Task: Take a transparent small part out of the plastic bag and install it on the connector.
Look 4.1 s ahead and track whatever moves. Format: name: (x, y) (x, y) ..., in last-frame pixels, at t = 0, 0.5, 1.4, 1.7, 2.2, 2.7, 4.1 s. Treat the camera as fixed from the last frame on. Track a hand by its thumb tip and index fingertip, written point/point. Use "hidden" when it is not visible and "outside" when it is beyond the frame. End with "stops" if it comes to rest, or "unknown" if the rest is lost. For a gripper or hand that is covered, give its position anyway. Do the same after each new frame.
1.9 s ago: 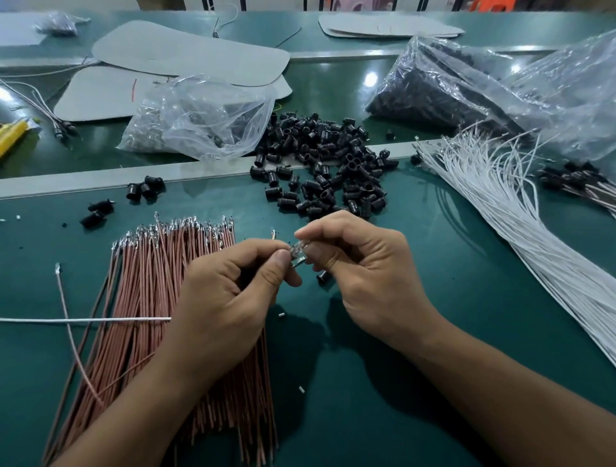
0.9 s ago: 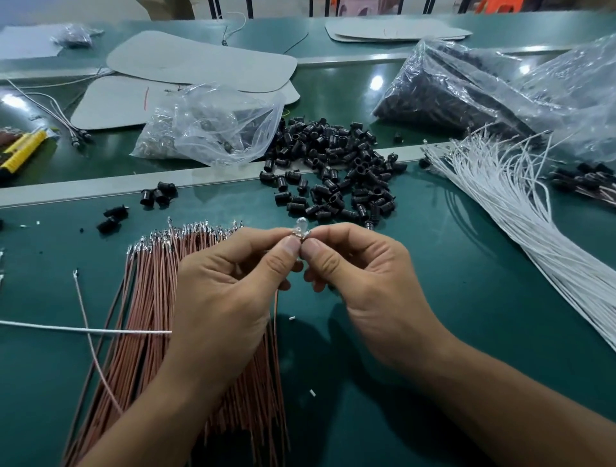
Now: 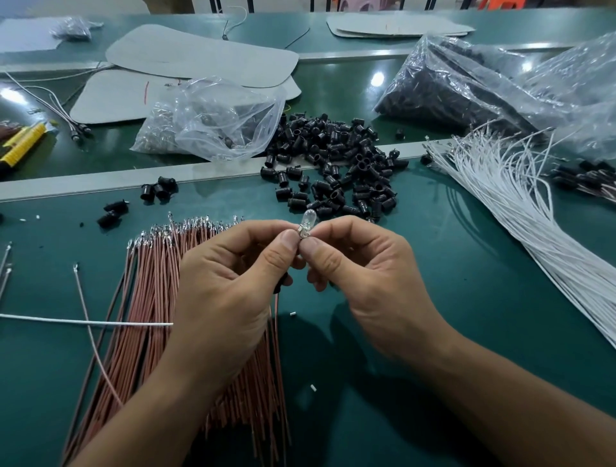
small clear bulb: (307, 221) (297, 222) (307, 229) (313, 237) (313, 260) (323, 257) (327, 253)
black connector with white and brown wires: (279, 283) (279, 282) (279, 283) (281, 290) (264, 311) (288, 273) (306, 263)
left hand: (298, 239)/(306, 233) (292, 237)/(301, 234) (298, 246)/(306, 238) (305, 249)/(313, 247) (302, 271)/(312, 271) (301, 285)/(312, 278) (299, 278)/(312, 278)
right hand: (303, 249)/(303, 248) (303, 246)/(303, 252) (301, 247)/(298, 246) (303, 253)/(305, 256) (307, 262)/(299, 254) (320, 252)/(314, 251) (327, 249)/(321, 248)

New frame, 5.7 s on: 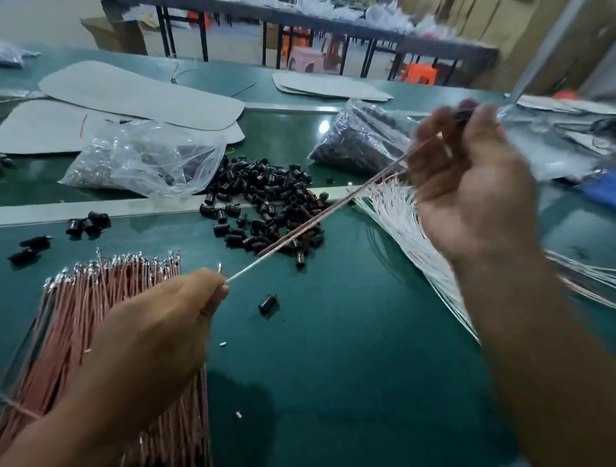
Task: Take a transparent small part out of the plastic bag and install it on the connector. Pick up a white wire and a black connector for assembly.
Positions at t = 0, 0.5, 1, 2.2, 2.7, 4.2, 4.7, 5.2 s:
black connector with white and brown wires: (462, 116) (538, 169) hidden hidden hidden hidden hidden hidden
black connector: (268, 305) (268, 305) hidden hidden hidden (248, 289) (253, 291) (330, 236)
white wire: hidden hidden hidden (315, 243) (330, 247) (334, 245) (336, 244) (206, 232)
left hand: (217, 311)/(232, 288) (219, 307)/(217, 310) (253, 348)/(268, 339) (206, 278)/(223, 268) (230, 289)/(234, 287) (247, 302)/(248, 277) (240, 300)/(252, 275) (68, 225)/(87, 236)

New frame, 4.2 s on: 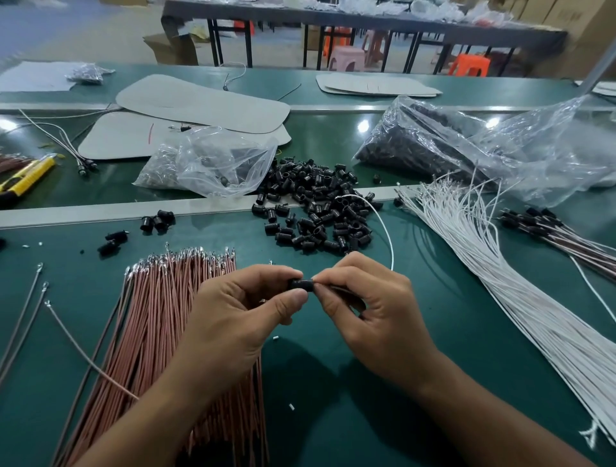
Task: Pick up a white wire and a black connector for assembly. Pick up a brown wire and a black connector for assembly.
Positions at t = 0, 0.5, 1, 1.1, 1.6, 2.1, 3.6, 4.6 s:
black connector: (300, 286) (305, 288) (381, 237) (370, 245) (204, 235) (234, 250) (283, 288) (297, 298)
white wire: (390, 246) (391, 245) (264, 230) (265, 255) (78, 309) (94, 315) (173, 280) (173, 281)
brown wire: hidden hidden hidden hidden hidden (310, 303) (333, 288) (316, 296)
left hand: (305, 298)/(305, 274) (297, 296)/(308, 273) (149, 221)/(163, 232) (149, 233)/(140, 215) (200, 241)/(211, 229) (235, 259)/(240, 242) (289, 296)/(288, 285) (297, 306)/(303, 290)
right hand: (318, 282)/(314, 281) (316, 288)/(303, 269) (382, 240)/(378, 234) (375, 242)/(371, 239) (270, 384)/(257, 377) (303, 304)/(283, 304) (309, 282)/(309, 285) (311, 291)/(308, 276)

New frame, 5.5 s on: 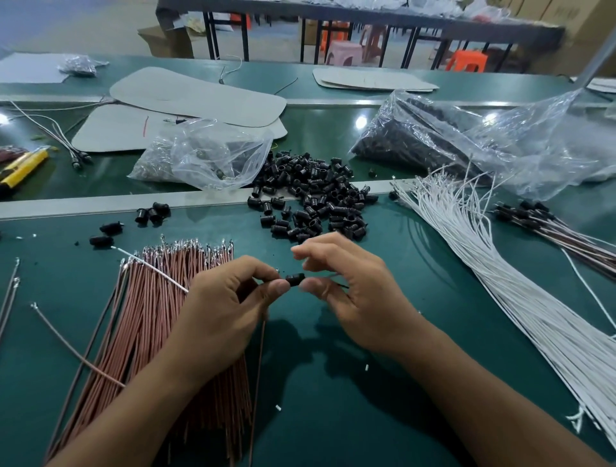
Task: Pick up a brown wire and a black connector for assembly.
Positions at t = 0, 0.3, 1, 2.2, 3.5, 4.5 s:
black connector: (295, 279) (323, 262) (334, 260) (286, 282) hidden hidden
white wire: (164, 275) (285, 268) (238, 291) (124, 319) (129, 304) (120, 301)
brown wire: (337, 283) (290, 263) (271, 258) (143, 329) (149, 336) (165, 331)
left hand: (286, 287)/(285, 287) (261, 269)/(256, 275) (220, 255)/(208, 266) (279, 285)/(291, 283) (289, 289)/(293, 292) (293, 286)/(302, 284)
right hand: (303, 275)/(296, 252) (323, 260)/(314, 251) (334, 257)/(327, 252) (316, 274)/(317, 278) (302, 284)/(308, 258) (206, 164)/(214, 167)

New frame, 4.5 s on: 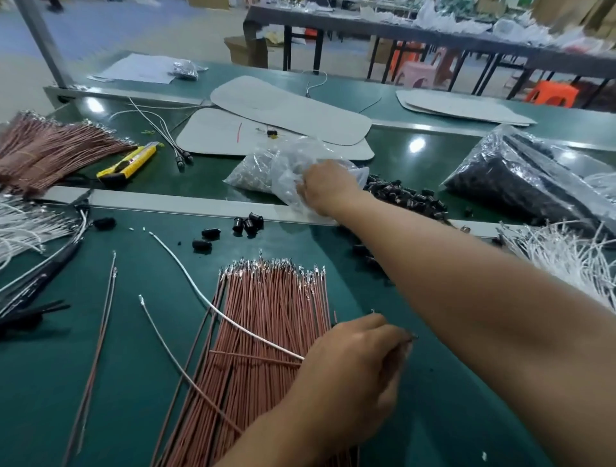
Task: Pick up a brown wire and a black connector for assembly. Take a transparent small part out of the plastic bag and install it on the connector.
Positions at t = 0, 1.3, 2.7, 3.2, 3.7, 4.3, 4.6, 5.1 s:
white wire: (226, 318) (250, 330) (258, 329) (257, 324) (259, 320) (270, 318) (268, 315) (281, 322)
brown wire: (265, 359) (271, 369) (277, 369) (279, 372) (282, 372) (294, 373) (290, 378) (298, 392)
small clear bulb: hidden (424, 336) (416, 352) (423, 354) (419, 346) (430, 342) (430, 337) (434, 334)
left hand: (411, 341)/(414, 338) (414, 348)/(415, 343) (417, 353)/(418, 345) (422, 357)/(414, 351) (419, 351)/(414, 337) (425, 351)/(430, 342) (422, 348)/(425, 328) (432, 342)/(424, 321)
right hand: (302, 181)/(306, 184) (430, 335)/(420, 336) (424, 351)/(412, 354) (426, 349)/(419, 354) (419, 355)/(418, 350) (432, 348)/(436, 343) (426, 345)/(429, 329) (435, 329)/(425, 325)

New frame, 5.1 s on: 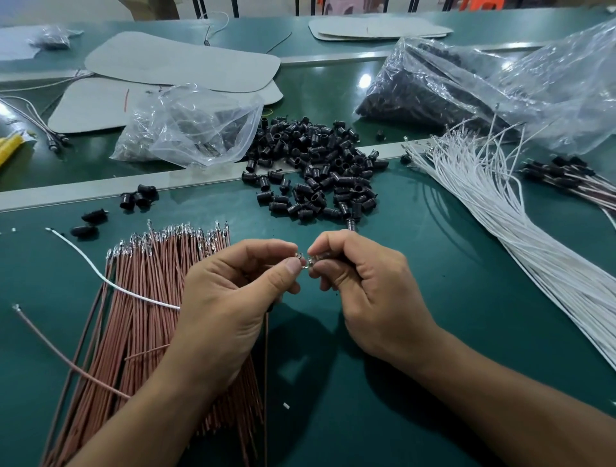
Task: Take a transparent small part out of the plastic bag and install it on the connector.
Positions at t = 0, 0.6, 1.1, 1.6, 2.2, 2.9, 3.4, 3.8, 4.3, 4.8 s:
white wire: (116, 286) (116, 286) (116, 287) (121, 291) (107, 300) (106, 294) (111, 294) (110, 292) (109, 291) (111, 281)
brown wire: (152, 350) (135, 358) (136, 363) (144, 377) (153, 374) (155, 351) (161, 345) (160, 344) (150, 343) (148, 343)
left hand: (299, 267)/(299, 249) (308, 280)/(313, 273) (308, 275)/(310, 277) (306, 265)/(316, 270) (303, 269)/(303, 267) (293, 260)/(299, 254) (296, 263)/(294, 261) (304, 261)/(302, 257) (300, 265)/(298, 264) (305, 274)/(313, 273)
right hand: (321, 254)/(311, 253) (318, 256)/(310, 254) (314, 261)/(305, 251) (318, 255)/(312, 256) (317, 257)/(310, 256) (317, 259)/(313, 249) (312, 266)/(305, 254) stops

